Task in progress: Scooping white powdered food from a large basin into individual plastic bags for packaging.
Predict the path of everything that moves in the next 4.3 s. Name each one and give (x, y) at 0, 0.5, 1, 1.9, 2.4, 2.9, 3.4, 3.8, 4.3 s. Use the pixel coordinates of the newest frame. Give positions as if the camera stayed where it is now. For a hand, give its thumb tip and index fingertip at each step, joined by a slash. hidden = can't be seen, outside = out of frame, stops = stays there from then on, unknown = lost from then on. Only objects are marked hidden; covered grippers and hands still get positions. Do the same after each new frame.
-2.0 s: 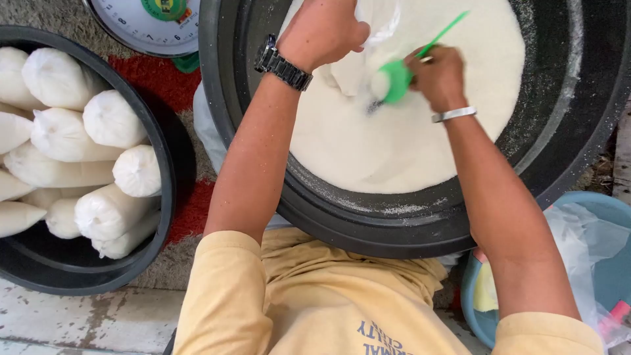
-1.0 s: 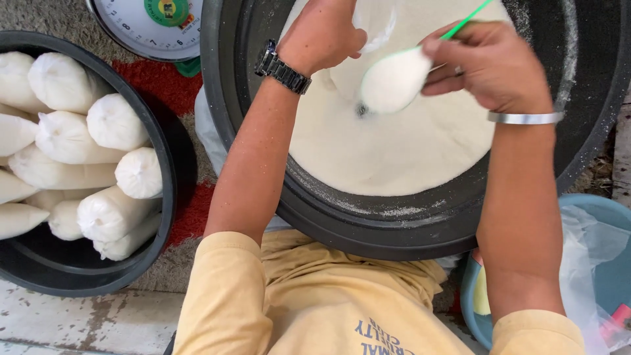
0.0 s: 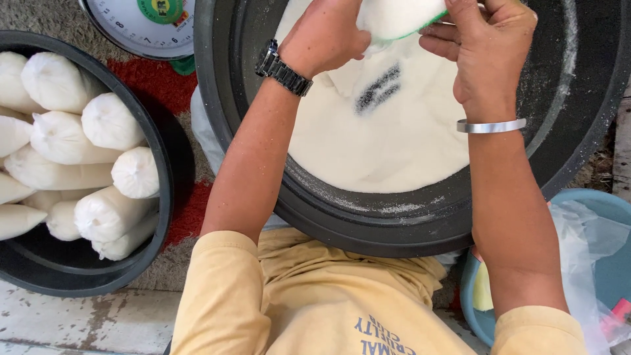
green plastic scoop: (414, 16) (414, 16) (416, 14) (411, 16) (413, 14) (415, 14) (416, 14) (435, 6) (434, 6)
right hand: outside outside outside outside/(438, 4) outside outside outside/(441, 6) (419, 8)/(425, 10) outside

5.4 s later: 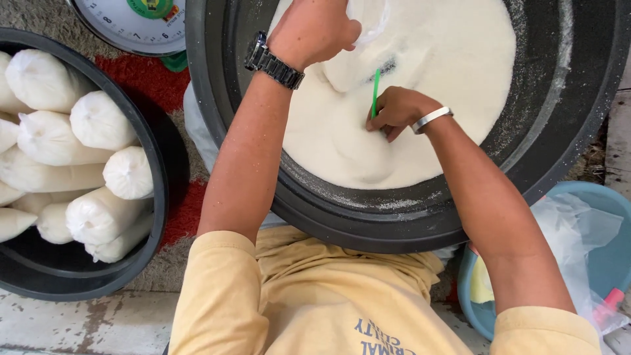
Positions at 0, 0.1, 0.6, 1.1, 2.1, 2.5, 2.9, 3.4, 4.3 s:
green plastic scoop: (375, 101) (380, 99) (420, 53) (413, 5) (406, 8) (407, 5) (405, 7) (406, 6) (410, 4)
left hand: (346, 34)/(345, 24) (344, 33)/(344, 21) (344, 37)/outside (345, 35)/(355, 5) (346, 37)/(353, 10) (348, 35)/(355, 4) (347, 36)/(353, 9) (348, 37)/(356, 4) (350, 40)/outside
right hand: (371, 130)/(372, 128) (375, 124)/(376, 123) (440, 33)/(436, 27) outside outside outside outside outside outside/(435, 3)

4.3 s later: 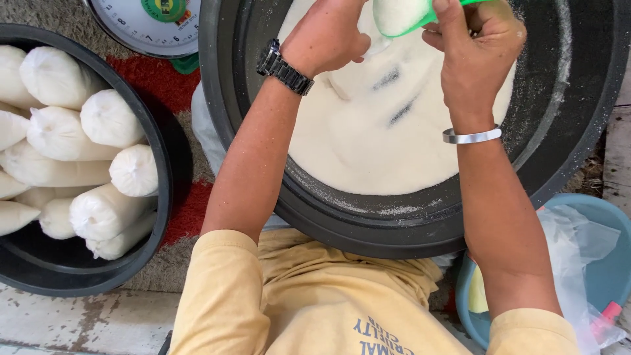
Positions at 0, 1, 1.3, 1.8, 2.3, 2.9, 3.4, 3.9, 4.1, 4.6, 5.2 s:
green plastic scoop: (418, 14) (430, 8) (431, 8) (467, 6) (433, 56) (361, 109) (410, 81) (429, 20) (414, 18) stops
clear plastic bag: (363, 59) (363, 59) (363, 59) (368, 52) (371, 53) (370, 50) (372, 48) (364, 62) stops
left hand: (357, 46)/(371, 3) (355, 47)/(363, 9) (356, 47)/(366, 5) (353, 45)/(357, 17) (354, 48)/(355, 29) (353, 46)/(351, 37) (354, 48)/(358, 22) (356, 47)/(362, 13) (356, 46)/(365, 10) (351, 45)/(358, 20) (355, 44)/(361, 15)
right hand: outside/(442, 14) (422, 6)/(429, 2) (422, 8)/outside outside (439, 49)/(440, 48) (355, 135)/(356, 137) (418, 72)/(414, 68) outside/(466, 3) outside/(446, 1) outside/(447, 9) outside/(444, 7)

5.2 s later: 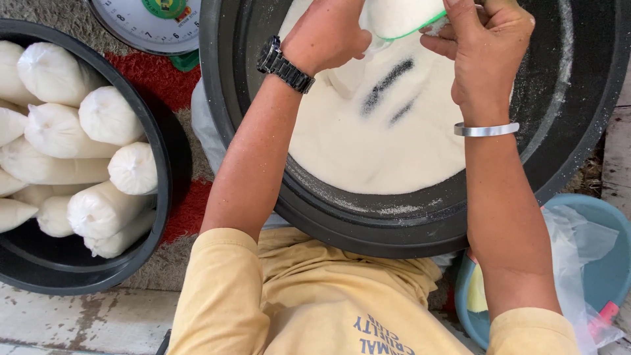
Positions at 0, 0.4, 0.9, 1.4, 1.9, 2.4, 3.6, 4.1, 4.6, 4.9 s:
green plastic scoop: (414, 16) (414, 17) (414, 15) (416, 14) (418, 12) (422, 9) outside outside outside (502, 2)
clear plastic bag: (363, 59) (361, 61) (359, 62) (360, 62) (360, 62) (359, 61) (359, 60) (348, 66) (371, 39) (371, 47)
left hand: (357, 41)/(364, 12) (355, 42)/(360, 18) (356, 44)/(369, 3) (356, 43)/(369, 5) (355, 44)/(361, 14) (354, 42)/(369, 3) (353, 37)/outside (355, 32)/(365, 2) (356, 34)/outside (353, 39)/outside
right hand: outside/(448, 4) outside/(438, 3) outside outside/(444, 1) outside/(441, 13) outside/(442, 12) outside outside outside outside

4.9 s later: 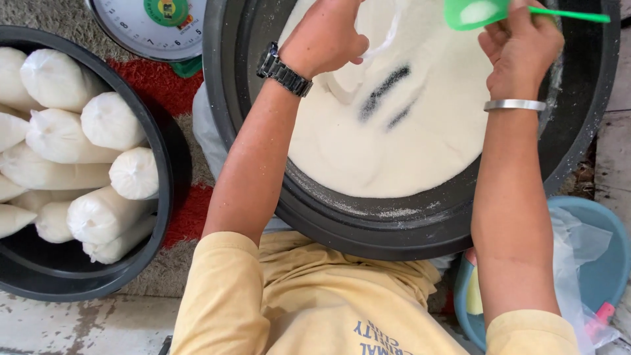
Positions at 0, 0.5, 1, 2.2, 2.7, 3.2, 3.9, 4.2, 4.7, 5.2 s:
green plastic scoop: (498, 10) (454, 45) (369, 101) (450, 18) (429, 18) (445, 4) stops
clear plastic bag: (371, 53) (370, 57) (360, 65) (364, 67) (366, 65) (362, 67) (367, 64) stops
left hand: (354, 46)/outside (356, 43)/(357, 33) (358, 47)/(345, 44) (358, 47)/outside (361, 49)/(369, 17) (361, 46)/outside (362, 45)/outside (360, 47)/outside stops
right hand: (519, 2)/outside (461, 37)/(462, 33) (364, 102)/(365, 102) (488, 4)/(484, 3) (458, 1)/(455, 4) outside (458, 1)/outside outside outside outside

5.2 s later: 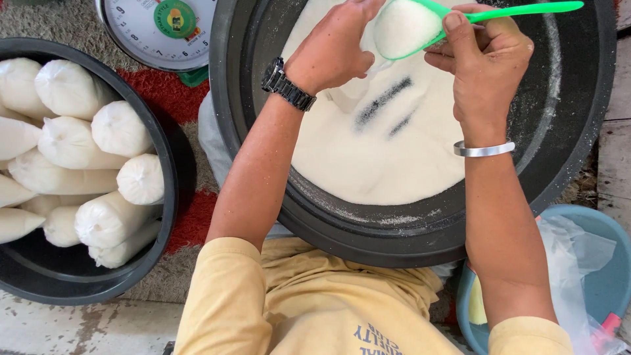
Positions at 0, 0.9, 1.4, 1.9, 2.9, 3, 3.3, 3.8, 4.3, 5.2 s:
green plastic scoop: (438, 23) (437, 20) (436, 20) (436, 20) (488, 15) (477, 45) (467, 86) (376, 122) (385, 116) (438, 19)
clear plastic bag: (365, 79) (365, 78) (366, 78) (365, 76) (372, 56) (375, 57) (373, 59) (371, 60) (374, 55) (366, 76)
left hand: (362, 62)/outside (360, 63)/outside (361, 61)/outside (361, 59)/outside (358, 58)/outside (361, 56)/outside (361, 58)/(372, 11) (360, 56)/(368, 13) (357, 57)/(374, 0) (359, 59)/outside
right hand: (450, 18)/(452, 9) (447, 19)/(455, 7) (447, 17)/(454, 7) (440, 23)/(452, 5) (492, 12)/(501, 1) (482, 41)/(483, 33) (469, 86)/(479, 83) (372, 147)/(371, 146) (388, 114)/(385, 114) (453, 15)/(452, 7)

